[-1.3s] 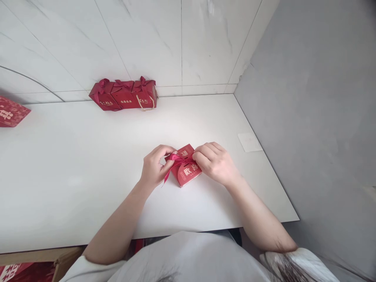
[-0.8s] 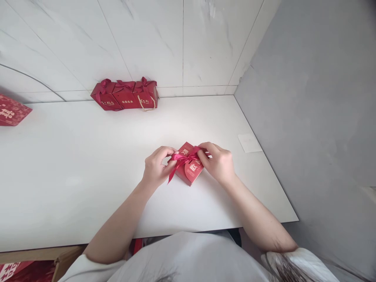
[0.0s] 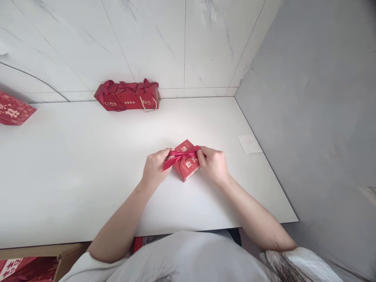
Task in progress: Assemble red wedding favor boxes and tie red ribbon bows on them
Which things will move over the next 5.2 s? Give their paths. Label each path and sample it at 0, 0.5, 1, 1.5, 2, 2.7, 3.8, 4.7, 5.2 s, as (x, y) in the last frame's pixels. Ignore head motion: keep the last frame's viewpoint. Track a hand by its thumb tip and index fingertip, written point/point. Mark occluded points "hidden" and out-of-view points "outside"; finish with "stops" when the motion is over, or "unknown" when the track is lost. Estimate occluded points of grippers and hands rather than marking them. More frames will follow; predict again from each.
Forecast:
small red favor box with ribbon bow: (186, 161) (186, 161) (186, 168) (185, 161) (190, 168) (190, 168) (192, 172) (192, 175) (192, 175)
left hand: (175, 157)/(174, 161) (170, 157)/(176, 154) (179, 160)/(184, 154) (176, 162)/(185, 160) (186, 173)/(195, 165) (183, 160)/(183, 158) (189, 163)/(191, 166) (192, 173)/(191, 167) (193, 170)/(191, 169)
right hand: (203, 152)/(205, 161) (202, 150)/(199, 158) (197, 161)/(194, 157) (181, 173)/(176, 177) (206, 175)/(201, 180) (205, 151)/(198, 145) (198, 162)/(203, 167) (201, 145)/(197, 155) (199, 166)/(200, 161)

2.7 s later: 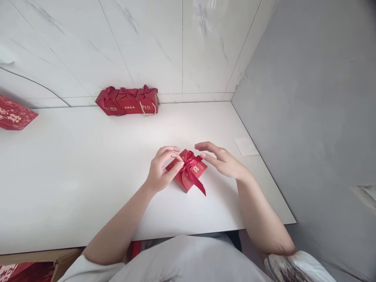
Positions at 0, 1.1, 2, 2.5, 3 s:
left hand: (182, 163)/(182, 161) (188, 166)/(189, 169) (190, 175)/(189, 169) (191, 173)/(189, 172) (188, 175)/(190, 173)
right hand: (202, 154)/(196, 148) (196, 165)/(201, 170) (199, 148)/(195, 158) (197, 169)/(198, 163) (192, 161)/(195, 168)

